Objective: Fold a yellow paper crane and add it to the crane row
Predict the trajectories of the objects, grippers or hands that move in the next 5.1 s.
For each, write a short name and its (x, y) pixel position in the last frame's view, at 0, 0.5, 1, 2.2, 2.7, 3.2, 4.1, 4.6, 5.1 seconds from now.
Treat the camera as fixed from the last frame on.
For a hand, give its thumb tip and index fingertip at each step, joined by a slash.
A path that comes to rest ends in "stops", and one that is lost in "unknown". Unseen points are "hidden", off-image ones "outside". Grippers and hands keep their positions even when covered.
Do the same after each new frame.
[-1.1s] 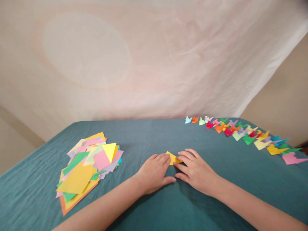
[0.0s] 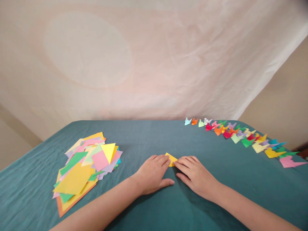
left hand: (176, 183)/(173, 162) (172, 182)/(175, 166) (170, 181)/(170, 168) (161, 184)/(158, 172) (165, 169)/(163, 162) (162, 167)/(168, 154) (167, 169)/(171, 169) (166, 168)/(169, 168) (165, 160)/(168, 158)
right hand: (179, 173)/(175, 168) (180, 171)/(174, 168) (179, 171)/(175, 170) (192, 169)/(191, 173) unknown

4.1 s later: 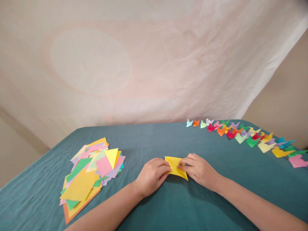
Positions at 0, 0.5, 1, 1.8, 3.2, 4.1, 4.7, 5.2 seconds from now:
left hand: (169, 173)/(174, 173) (169, 172)/(172, 172) (167, 163)/(170, 161) (183, 195)/(180, 167) (181, 190)/(180, 168) stops
right hand: (184, 168)/(177, 169) (183, 177)/(178, 173) (181, 162)/(185, 170) (181, 161)/(181, 164) (184, 159)/(183, 162) (185, 167)/(179, 161) (185, 167)/(180, 161) (184, 168)/(177, 163)

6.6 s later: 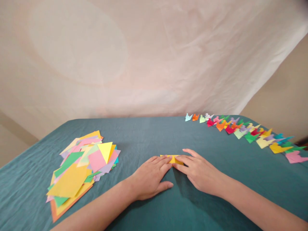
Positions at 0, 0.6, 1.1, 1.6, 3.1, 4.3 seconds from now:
left hand: (173, 186)/(175, 165) (170, 184)/(172, 168) (171, 183)/(171, 169) (174, 185)/(175, 167) (163, 176)/(159, 173) (165, 165)/(168, 167)
right hand: (185, 171)/(173, 166) (184, 171)/(173, 167) (187, 169)/(180, 169) (192, 169)/(182, 168) (196, 167)/(182, 168) (181, 163)/(174, 162)

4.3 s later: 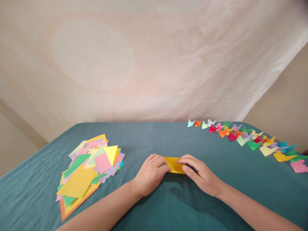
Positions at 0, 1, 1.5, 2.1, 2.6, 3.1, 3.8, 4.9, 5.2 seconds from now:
yellow origami paper: (174, 166) (172, 166) (173, 164) (172, 165) (173, 165) (172, 163) stops
left hand: (168, 169)/(171, 171) (169, 172)/(170, 174) (167, 174)/(170, 174) (166, 175)/(173, 171) (164, 173)/(168, 172) (168, 168)/(169, 169) (183, 193)/(183, 166) unknown
right hand: (184, 168)/(178, 166) (196, 220)/(187, 213) unknown

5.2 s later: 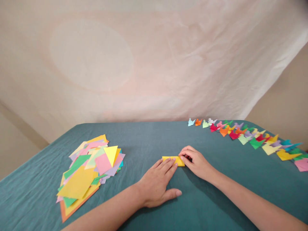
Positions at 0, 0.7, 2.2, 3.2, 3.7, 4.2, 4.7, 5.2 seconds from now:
right hand: (182, 157)/(179, 159) (182, 154)/(181, 158) (182, 161)/(175, 160) (182, 171)/(173, 168) (187, 170)/(182, 171) (188, 165)/(179, 166) (184, 170)/(176, 169) (184, 169)/(178, 169)

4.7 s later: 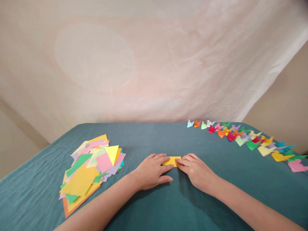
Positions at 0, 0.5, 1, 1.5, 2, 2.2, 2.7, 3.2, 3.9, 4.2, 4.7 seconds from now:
yellow origami paper: (172, 162) (171, 162) (172, 162) (171, 160) (174, 154) (173, 152) (172, 154) stops
left hand: (173, 181)/(174, 168) (166, 176)/(164, 170) (166, 177)/(164, 172) (168, 164)/(172, 153) (166, 152)/(167, 146) (168, 155)/(168, 142) (169, 154)/(172, 147) stops
right hand: (182, 169)/(175, 168) (183, 168)/(176, 169) (190, 162)/(179, 166) (172, 166)/(172, 157) (176, 151)/(175, 156) (176, 150)/(175, 155) (176, 152)/(175, 155) (181, 151)/(180, 146) stops

